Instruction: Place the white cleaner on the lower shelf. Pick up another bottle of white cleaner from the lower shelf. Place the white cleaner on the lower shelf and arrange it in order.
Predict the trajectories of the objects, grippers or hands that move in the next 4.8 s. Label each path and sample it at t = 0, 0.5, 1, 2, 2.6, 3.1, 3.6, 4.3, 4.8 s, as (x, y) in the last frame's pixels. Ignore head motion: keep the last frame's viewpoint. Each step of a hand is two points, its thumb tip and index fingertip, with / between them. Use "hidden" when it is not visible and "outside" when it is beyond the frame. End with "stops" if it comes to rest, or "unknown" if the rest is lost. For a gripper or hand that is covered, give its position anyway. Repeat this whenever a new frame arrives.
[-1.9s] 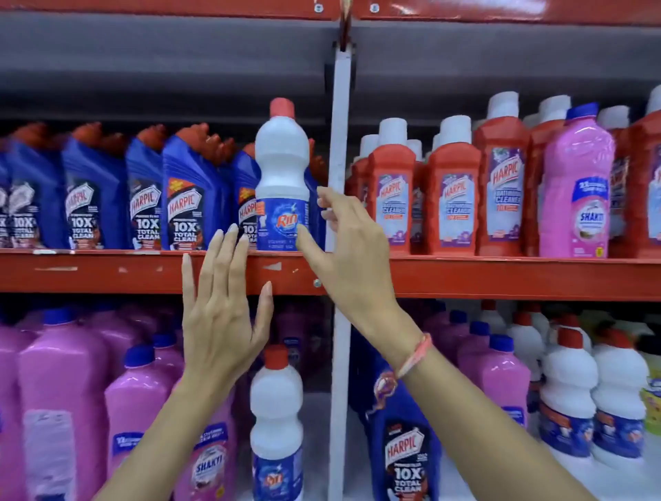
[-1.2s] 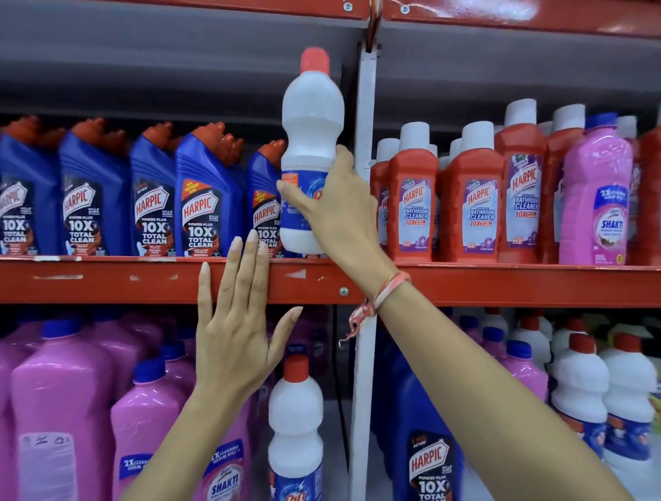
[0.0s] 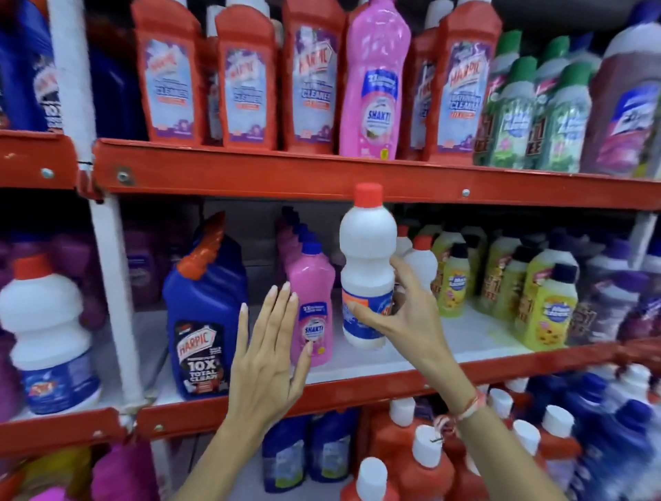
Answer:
white cleaner bottle with red cap: (368, 267) (392, 307) stops
white cleaner bottle with red cap: (48, 336) (48, 336) (48, 336) (48, 336) (54, 332) (68, 315) (315, 306) (464, 300) (441, 305)
left hand: (308, 340)/(292, 294) (321, 355)/(303, 315) (325, 362)/(306, 322) (51, 405)/(15, 355) unknown
right hand: (351, 305)/(373, 255) (377, 341)/(396, 302) (377, 342)/(395, 303) (94, 365)/(96, 334) (8, 371)/(73, 324) (22, 369)/(87, 301) (290, 361)/(323, 297) (449, 333)/(461, 290) (431, 332)/(440, 298)

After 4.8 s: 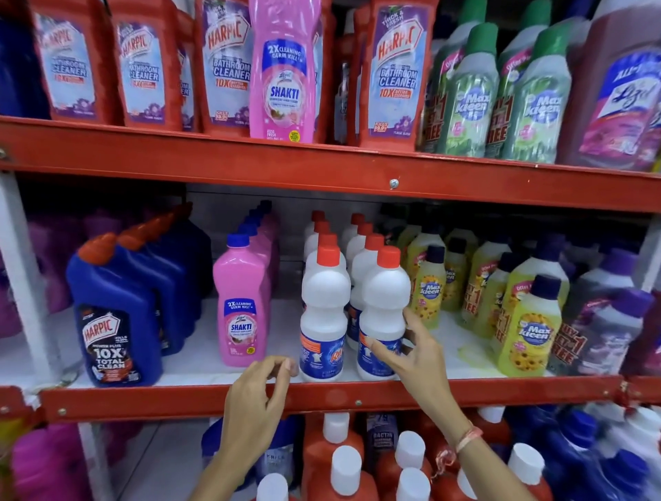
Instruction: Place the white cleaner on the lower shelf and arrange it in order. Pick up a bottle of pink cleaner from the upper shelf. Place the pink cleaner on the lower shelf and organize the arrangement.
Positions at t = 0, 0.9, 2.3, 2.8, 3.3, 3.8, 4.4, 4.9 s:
pink cleaner bottle with blue cap: (284, 57) (284, 57) (251, 162) (248, 291) (247, 311) (241, 311) (234, 312) (234, 312)
left hand: (289, 364)/(296, 373) (209, 209)/(214, 177) (173, 283)/(166, 241) (195, 364)/(195, 322) (198, 373)/(201, 336) (189, 356)/(215, 335) (173, 354)/(216, 343) (252, 352)/(273, 337)
right hand: (368, 342)/(386, 305) (303, 116)/(329, 96) (177, 219)/(282, 163) (202, 323)/(273, 283) (208, 341)/(271, 306) (250, 337)/(256, 358) (251, 341)/(249, 357) (339, 347)/(345, 331)

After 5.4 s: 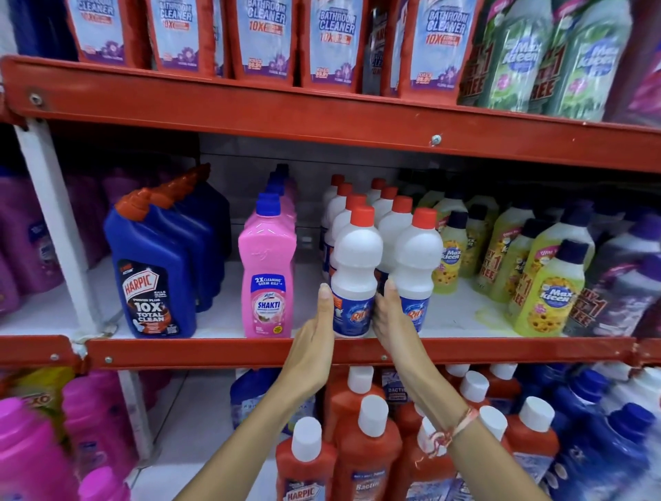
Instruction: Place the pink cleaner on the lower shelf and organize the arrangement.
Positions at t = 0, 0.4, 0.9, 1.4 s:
left hand: (331, 289)/(360, 288) (331, 286)/(354, 291) (382, 301)/(389, 294) (409, 285)/(399, 283)
right hand: (378, 281)/(353, 287) (386, 283)/(354, 300) (451, 274)/(426, 279) (446, 275)/(408, 293)

